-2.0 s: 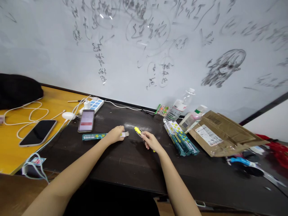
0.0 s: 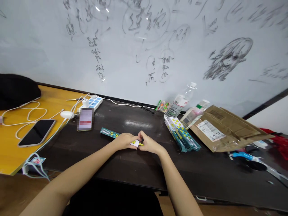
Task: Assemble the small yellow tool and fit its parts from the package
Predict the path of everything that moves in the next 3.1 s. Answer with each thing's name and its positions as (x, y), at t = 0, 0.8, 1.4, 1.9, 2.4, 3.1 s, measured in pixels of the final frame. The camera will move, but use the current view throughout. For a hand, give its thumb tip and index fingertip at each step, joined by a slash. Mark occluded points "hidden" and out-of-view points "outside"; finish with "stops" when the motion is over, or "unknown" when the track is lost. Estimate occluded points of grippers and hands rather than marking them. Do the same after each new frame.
long teal and white package box: (118, 137) (114, 132) stops
small yellow utility knife: (141, 144) (139, 136) (138, 136) (136, 135) (136, 134) hidden
left hand: (137, 148)/(138, 140) (133, 140)/(134, 132) stops
right hand: (139, 147)/(140, 139) (138, 138)/(139, 136) (141, 138)/(142, 138) (139, 135)/(141, 140) (142, 133)/(142, 137) (142, 135)/(141, 137)

